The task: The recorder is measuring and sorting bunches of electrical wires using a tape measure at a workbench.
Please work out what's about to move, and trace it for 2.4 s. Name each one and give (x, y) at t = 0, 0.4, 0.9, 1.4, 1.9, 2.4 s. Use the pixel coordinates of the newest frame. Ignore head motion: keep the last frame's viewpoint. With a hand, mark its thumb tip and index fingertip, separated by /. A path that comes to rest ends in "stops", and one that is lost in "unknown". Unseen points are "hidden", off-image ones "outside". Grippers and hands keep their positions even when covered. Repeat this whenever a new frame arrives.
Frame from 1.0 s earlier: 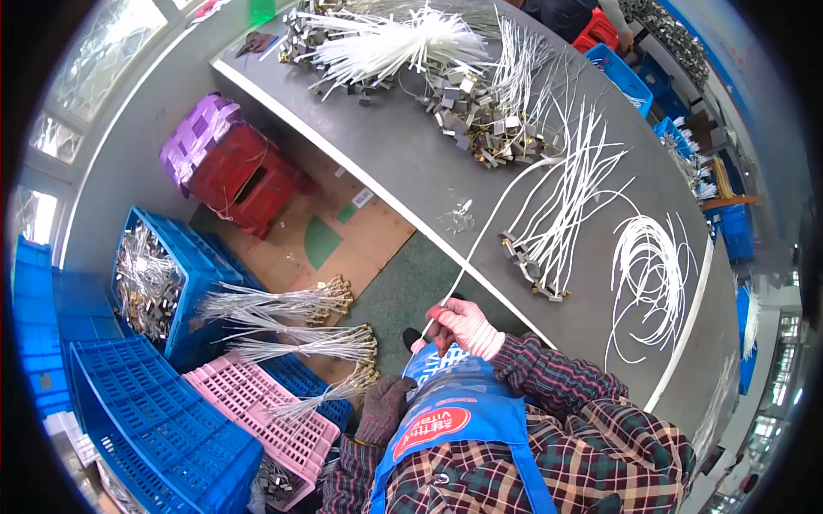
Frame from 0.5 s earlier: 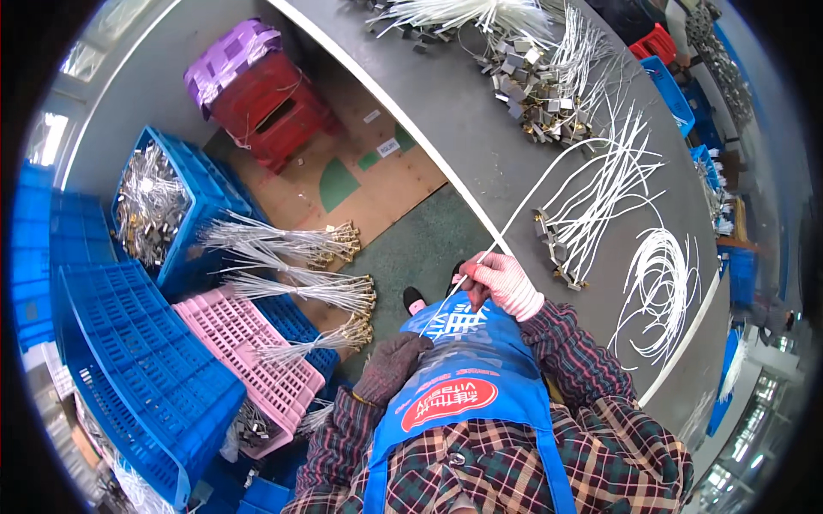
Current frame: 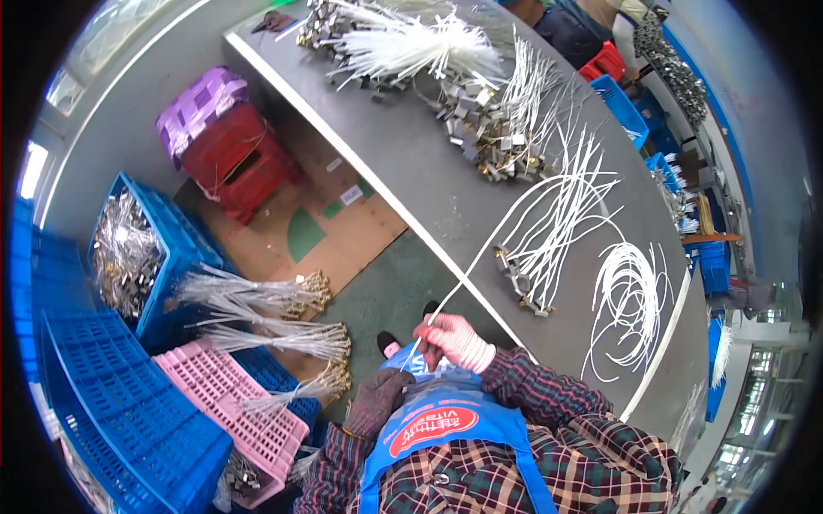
long white sleeved wire: (495, 233) (553, 220) (547, 210) (551, 221) (540, 237) (533, 258)
left hand: (404, 382)/(412, 384) (415, 364)/(420, 371) (451, 331)/(452, 340) (446, 340)/(447, 351) (443, 354)/(442, 368) (445, 361)/(447, 370)
right hand: (425, 329)/(419, 335) (488, 276)/(473, 282) (478, 282)/(462, 291) (486, 277)/(473, 284) (490, 295)/(481, 300) (473, 317)/(465, 323)

